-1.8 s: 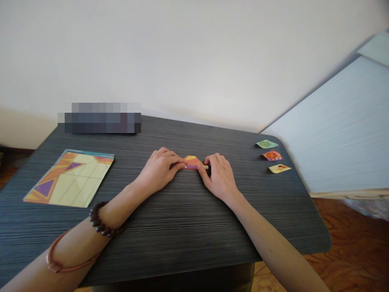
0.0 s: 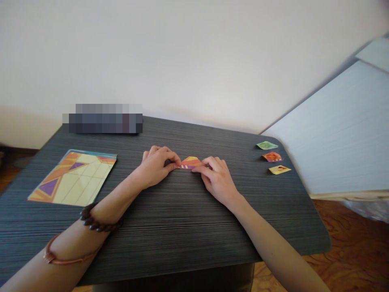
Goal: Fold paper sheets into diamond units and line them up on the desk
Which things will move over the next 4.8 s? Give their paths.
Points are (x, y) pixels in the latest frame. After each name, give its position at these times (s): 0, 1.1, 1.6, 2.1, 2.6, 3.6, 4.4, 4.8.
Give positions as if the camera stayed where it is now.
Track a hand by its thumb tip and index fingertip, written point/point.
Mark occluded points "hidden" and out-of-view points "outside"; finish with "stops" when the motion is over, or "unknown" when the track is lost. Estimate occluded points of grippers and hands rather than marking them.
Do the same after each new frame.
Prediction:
orange patterned folded paper: (191, 163) (185, 158) (188, 158) (190, 159) (192, 159) (191, 158) (192, 158) (188, 157)
left hand: (178, 164)/(180, 165) (179, 164)/(178, 162) (180, 164)/(179, 162) (179, 164)/(180, 163) (180, 164)/(179, 162) (183, 162)/(184, 158) stops
right hand: (202, 171)/(193, 170) (183, 165)/(185, 165) (193, 163)/(195, 165) (198, 164)/(199, 160) (207, 163)/(209, 162) (198, 164)/(199, 152) (199, 163)/(200, 159) (196, 167)/(200, 159)

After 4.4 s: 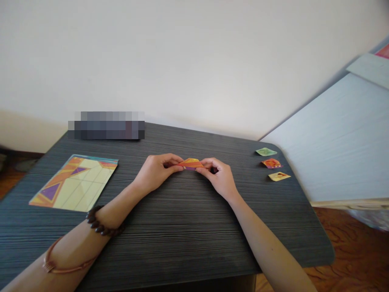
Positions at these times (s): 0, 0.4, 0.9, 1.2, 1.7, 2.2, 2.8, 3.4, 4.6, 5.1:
orange patterned folded paper: (191, 164) (188, 163) (183, 173) (184, 168) (184, 168) (185, 169) (185, 166) (185, 168) (183, 170) (182, 170)
left hand: (183, 167)/(184, 164) (184, 166)/(184, 163) (187, 174)/(190, 170) (183, 169)/(187, 168) (183, 170)/(189, 169) (184, 171)/(189, 170) (185, 169)/(187, 168) (186, 171)/(189, 170) stops
right hand: (198, 169)/(199, 165) (196, 173)/(200, 165) (196, 173)/(197, 171) (198, 172)/(197, 171) (198, 173)/(196, 172) (196, 174)/(196, 170) (199, 170)/(197, 171) (195, 172)/(194, 169) (197, 172)/(195, 171) (194, 173)/(196, 167)

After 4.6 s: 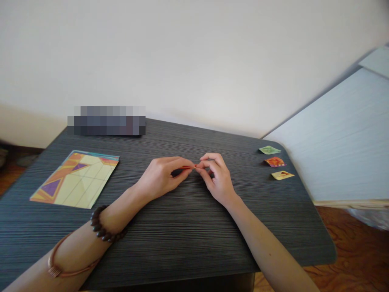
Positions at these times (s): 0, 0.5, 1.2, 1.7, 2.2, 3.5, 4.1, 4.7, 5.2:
orange patterned folded paper: (187, 167) (185, 168) (181, 170) (177, 169) (173, 180) (180, 175) (182, 169) (201, 163) (202, 167)
left hand: (189, 170)/(194, 168) (190, 170)/(192, 170) (190, 173)/(192, 171) (191, 173)/(192, 168) (191, 173)/(191, 179) (191, 178)/(191, 180) (191, 172)/(188, 169) (190, 168)/(182, 164) (188, 165)/(184, 162)
right hand: (200, 170)/(198, 169) (197, 170)/(199, 164) (199, 173)/(195, 171) (199, 175)/(195, 172) (199, 178)/(195, 175) (198, 178)/(197, 183) (203, 173)/(201, 177) (204, 170)/(201, 168) (202, 173)/(199, 171)

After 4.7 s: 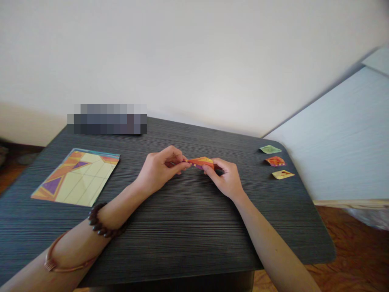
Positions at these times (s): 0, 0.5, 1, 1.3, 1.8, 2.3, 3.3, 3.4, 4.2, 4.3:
orange patterned folded paper: (202, 162) (203, 166) (203, 166) (201, 166) (198, 167) (202, 165) (195, 157) (195, 157) (196, 159) (198, 159)
left hand: (190, 166)/(182, 163) (188, 164)/(185, 161) (187, 162)/(185, 160) (187, 165)/(186, 160) (184, 166)/(186, 166) (185, 160)/(185, 160) (177, 157)/(179, 157) (178, 157)/(179, 156) (181, 155)/(177, 146) (182, 156)/(178, 145)
right hand: (204, 168)/(202, 167) (202, 172)/(199, 170) (202, 171)/(199, 170) (204, 171)/(199, 169) (205, 169)/(200, 167) (199, 173)/(200, 164) (212, 162)/(214, 160) (213, 162)/(214, 161) (216, 158)/(213, 158) (218, 157)/(215, 157)

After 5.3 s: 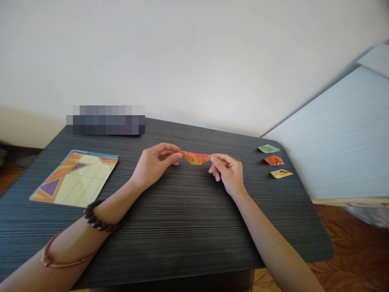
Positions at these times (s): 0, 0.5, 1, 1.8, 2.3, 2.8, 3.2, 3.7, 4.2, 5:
orange patterned folded paper: (196, 158) (193, 161) (194, 160) (194, 160) (187, 159) (191, 172) (193, 171) (192, 171) (190, 173) (190, 175)
left hand: (183, 156)/(180, 153) (180, 154)/(179, 156) (182, 153)/(182, 156) (182, 153)/(183, 155) (183, 152)/(185, 147) (192, 166)/(195, 154) (190, 166)/(194, 154) (189, 169)/(192, 155) (185, 169)/(189, 170) (188, 169)/(188, 163)
right hand: (213, 159)/(210, 158) (212, 160)/(207, 159) (212, 159)/(207, 158) (213, 158)/(208, 159) (199, 175)/(195, 168) (193, 177)/(195, 178) (198, 173)/(197, 175) (197, 171)/(199, 180) (197, 171)/(198, 171) (198, 172)/(199, 173)

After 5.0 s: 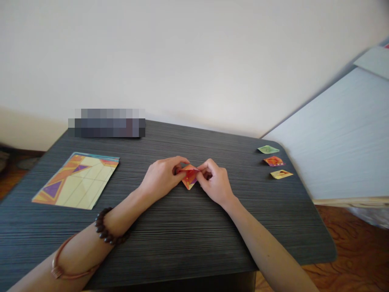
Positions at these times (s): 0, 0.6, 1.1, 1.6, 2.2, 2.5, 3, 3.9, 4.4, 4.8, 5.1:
right hand: (198, 173)/(199, 174) (201, 174)/(195, 169) (202, 176)/(191, 171) (196, 174)/(196, 164) (195, 175)/(196, 165) (194, 175)/(196, 165) (195, 175)/(194, 167) (197, 171)/(193, 168) (197, 170)/(194, 168) (196, 170)/(197, 165) (197, 170)/(199, 165)

